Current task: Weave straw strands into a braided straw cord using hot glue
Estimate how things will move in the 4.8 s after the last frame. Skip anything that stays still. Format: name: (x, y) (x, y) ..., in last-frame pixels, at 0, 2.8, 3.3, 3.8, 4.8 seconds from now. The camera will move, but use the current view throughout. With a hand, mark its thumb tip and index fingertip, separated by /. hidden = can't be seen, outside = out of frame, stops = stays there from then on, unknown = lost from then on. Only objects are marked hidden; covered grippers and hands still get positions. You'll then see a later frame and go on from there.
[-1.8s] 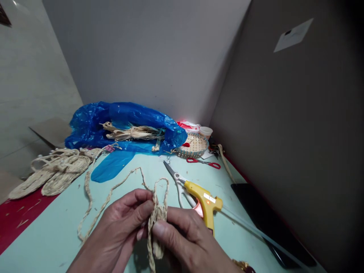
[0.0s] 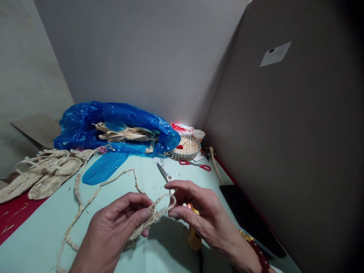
coiled straw piece with braided cord: (146, 222) (153, 226) (151, 242) (153, 234) (147, 247)
left hand: (154, 204)/(151, 206) (166, 218)/(157, 209) unknown
right hand: (169, 210)/(165, 190) (168, 227)/(161, 226) (171, 238)/(159, 236) (174, 222)/(172, 221) (175, 228)/(161, 226)

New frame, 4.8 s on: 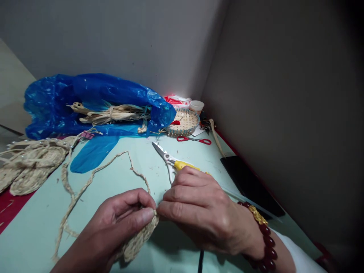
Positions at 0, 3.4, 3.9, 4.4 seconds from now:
coiled straw piece with braided cord: (141, 237) (136, 230) (140, 228) (136, 216)
right hand: (172, 214)/(156, 212) (164, 213)/(156, 193) (161, 216)/(155, 212) (161, 193)/(163, 209)

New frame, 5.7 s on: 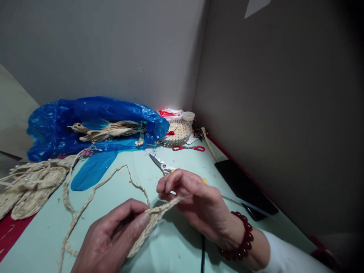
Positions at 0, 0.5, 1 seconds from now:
coiled straw piece with braided cord: (144, 231) (140, 222) (137, 215)
right hand: (180, 182)/(171, 191) (201, 145)/(206, 171) (178, 174)/(167, 168)

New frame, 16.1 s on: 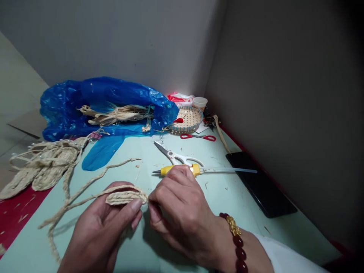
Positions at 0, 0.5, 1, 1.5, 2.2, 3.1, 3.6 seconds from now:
coiled straw piece with braided cord: (125, 197) (108, 200) (112, 193) (126, 198) (126, 197) (75, 195) (97, 205)
left hand: (143, 197)/(137, 194) (136, 198)/(128, 195) (123, 192)/(120, 192) (143, 198)/(141, 191) (139, 192)/(143, 194) (101, 190)/(104, 190) (123, 195)/(129, 200)
right hand: (152, 206)/(155, 212) (152, 205)/(147, 192) (167, 164)/(174, 183) (144, 204)/(153, 231) (139, 214)/(143, 232) (137, 205)/(142, 214) (96, 250)/(91, 260)

